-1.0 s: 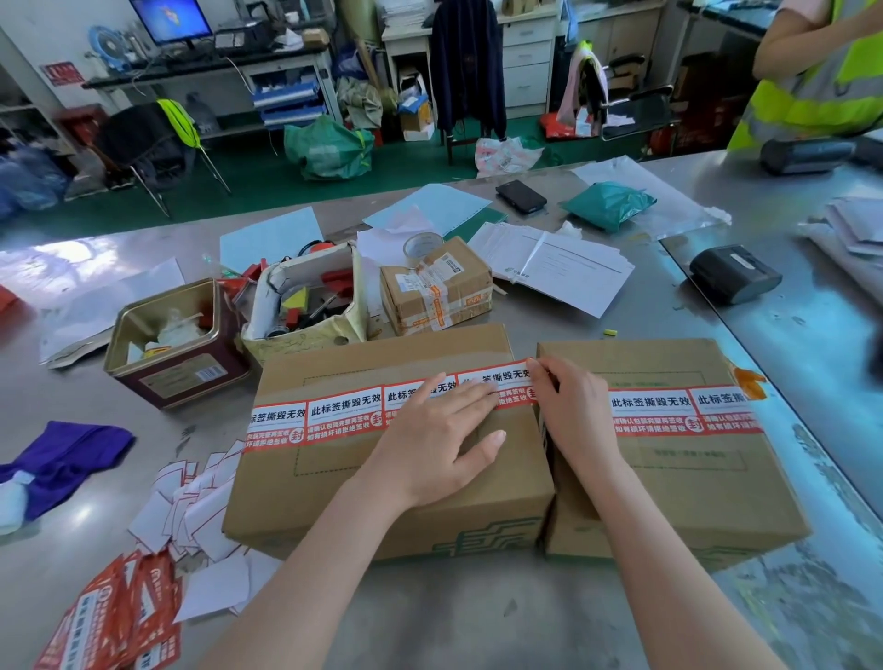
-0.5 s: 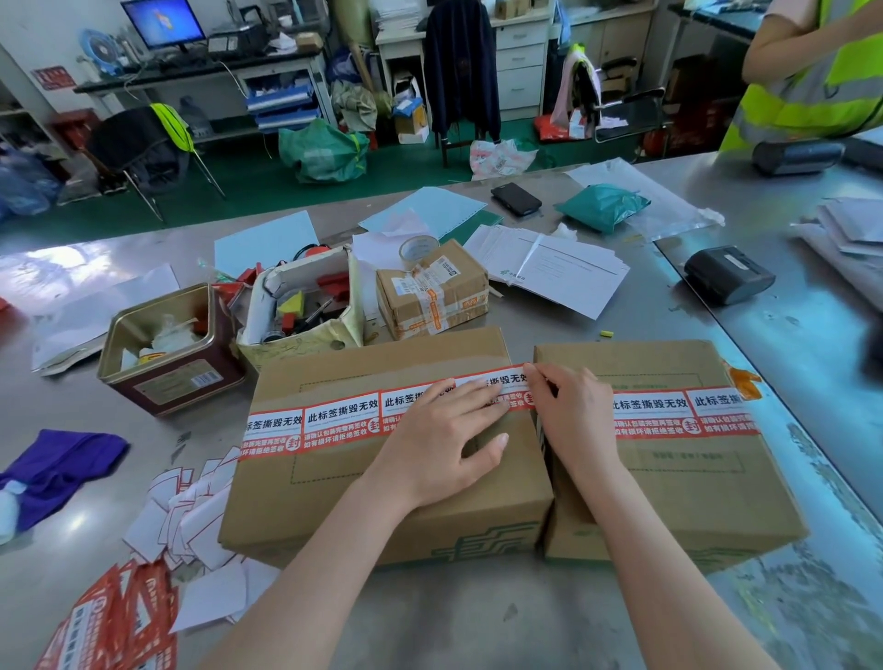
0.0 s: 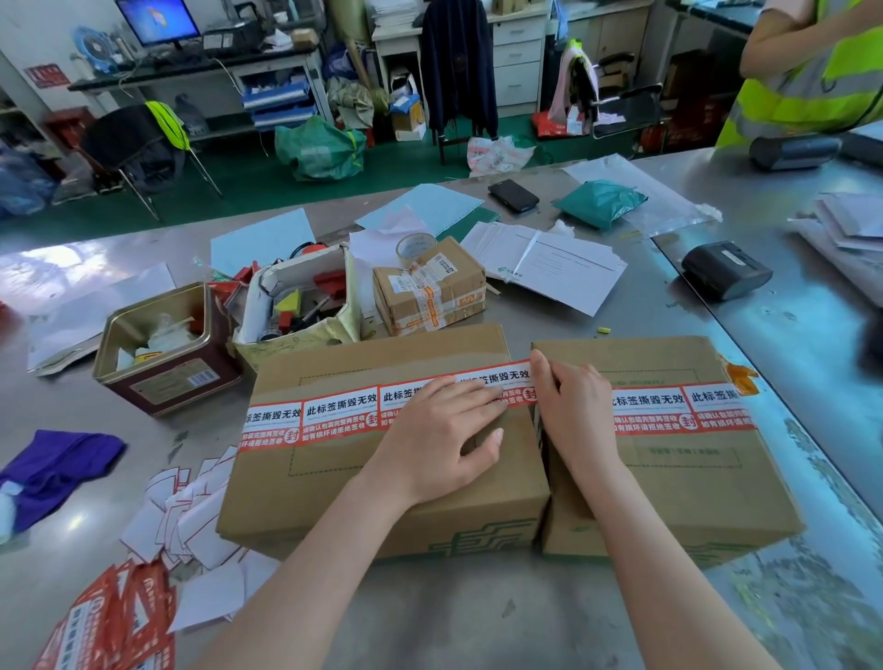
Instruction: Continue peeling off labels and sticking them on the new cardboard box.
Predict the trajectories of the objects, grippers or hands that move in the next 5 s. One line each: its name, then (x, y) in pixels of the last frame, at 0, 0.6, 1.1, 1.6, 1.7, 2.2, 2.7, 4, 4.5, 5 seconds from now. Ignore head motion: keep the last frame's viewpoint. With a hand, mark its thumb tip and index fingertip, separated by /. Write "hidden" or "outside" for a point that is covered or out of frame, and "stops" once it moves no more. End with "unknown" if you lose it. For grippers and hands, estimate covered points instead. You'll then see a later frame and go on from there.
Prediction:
large cardboard box with red and white labels: (385, 441) (384, 435) (364, 431) (363, 432) (363, 433) (362, 433) (361, 436) (361, 441) (353, 439) (360, 435)
left hand: (501, 429)/(506, 405) (524, 439)/(514, 405) (490, 432)/(494, 405) (479, 423)/(488, 401) (479, 423)/(488, 401) (473, 415)/(481, 401) (472, 416)/(480, 404) (461, 406)/(467, 406) (344, 387)/(315, 370) (287, 401)/(251, 386)
right hand: (537, 353)/(554, 400) (525, 354)/(527, 356) (500, 357)/(494, 363) (500, 372)/(502, 360) (499, 373)/(500, 371) (504, 395)/(502, 388) (521, 435)/(500, 412) (502, 411)/(483, 381) (475, 398)/(469, 365) (449, 372)/(450, 356)

